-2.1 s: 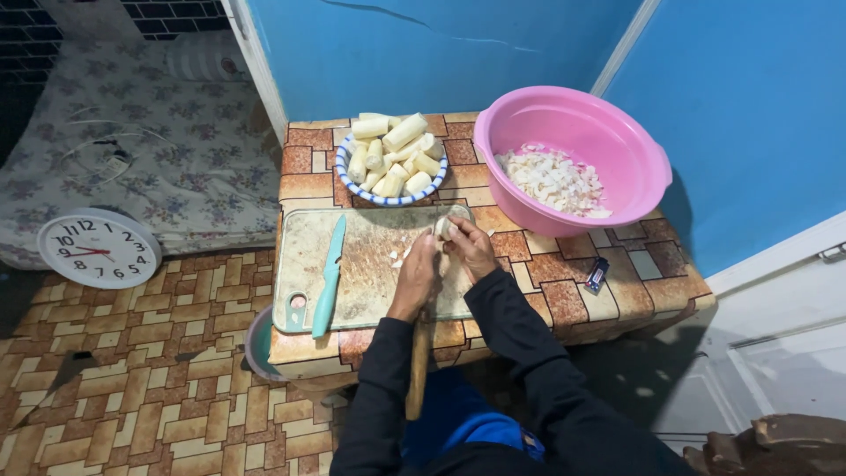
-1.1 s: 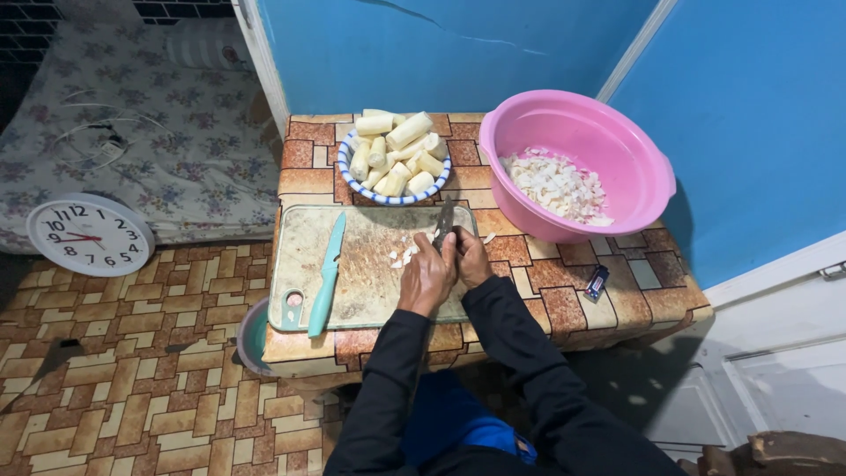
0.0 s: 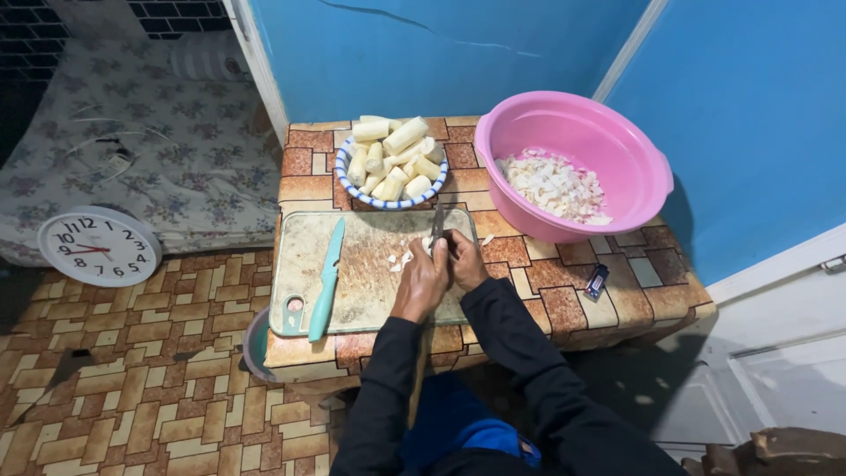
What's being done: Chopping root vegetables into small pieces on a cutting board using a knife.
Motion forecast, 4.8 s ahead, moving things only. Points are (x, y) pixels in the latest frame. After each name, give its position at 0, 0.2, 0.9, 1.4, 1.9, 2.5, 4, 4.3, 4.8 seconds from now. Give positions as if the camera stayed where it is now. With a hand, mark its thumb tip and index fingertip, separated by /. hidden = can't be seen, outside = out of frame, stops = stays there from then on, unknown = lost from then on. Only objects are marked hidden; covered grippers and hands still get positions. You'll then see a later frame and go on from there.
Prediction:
left hand: (444, 240)/(429, 250) (443, 237)/(425, 250) (427, 235)/(418, 251) (437, 233)/(425, 250) (442, 234)/(431, 250) (450, 246)/(427, 243) (439, 238)/(429, 249) (443, 238)/(433, 247) (433, 230)/(423, 247)

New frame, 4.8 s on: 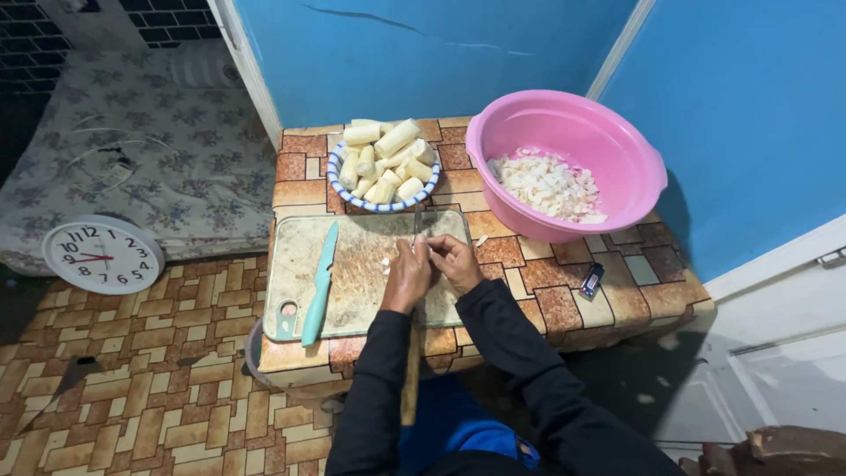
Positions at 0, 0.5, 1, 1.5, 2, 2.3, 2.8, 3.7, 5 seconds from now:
small peeled cassava piece: (432, 249) (432, 246) (431, 243) (433, 246) (435, 233) (417, 214) (417, 206) (436, 234) hidden
left hand: (424, 235)/(415, 252) (438, 237)/(426, 250) (427, 233)/(417, 250) (430, 235)/(421, 252) (380, 245)/(413, 255) (379, 249)/(410, 255) (378, 245)/(411, 251) (431, 239)/(416, 234) (431, 242)/(421, 258)
right hand: (427, 251)/(426, 241) (429, 246)/(430, 242) (424, 248)/(422, 240) (427, 249)/(424, 241) (434, 215)/(428, 220) (414, 191)/(409, 202) (413, 191)/(410, 191) (428, 236)/(431, 223) (432, 252)/(427, 245)

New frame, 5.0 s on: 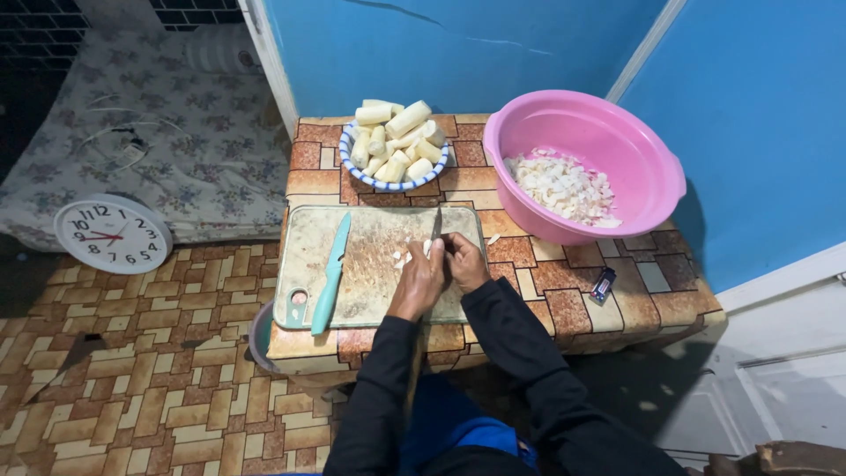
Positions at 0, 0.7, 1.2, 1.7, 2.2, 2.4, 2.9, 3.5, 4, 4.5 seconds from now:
left hand: (442, 239)/(430, 253) (438, 241)/(426, 259) (440, 238)/(427, 256) (427, 228)/(424, 250) (427, 232)/(421, 240) (422, 234)/(420, 237) (454, 250)/(432, 236) stops

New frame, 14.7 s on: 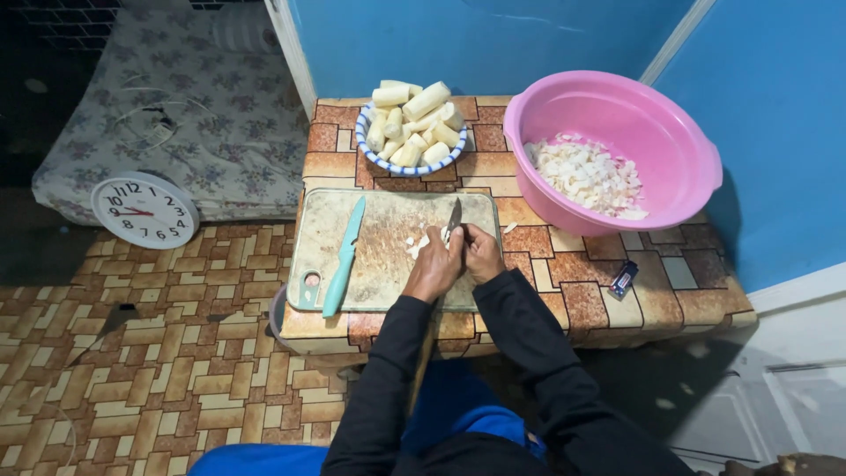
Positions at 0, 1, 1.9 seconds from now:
left hand: (462, 228)/(446, 240) (472, 236)/(450, 240) (431, 234)/(411, 222)
right hand: (454, 235)/(449, 229) (471, 220)/(464, 213) (465, 222)/(465, 230)

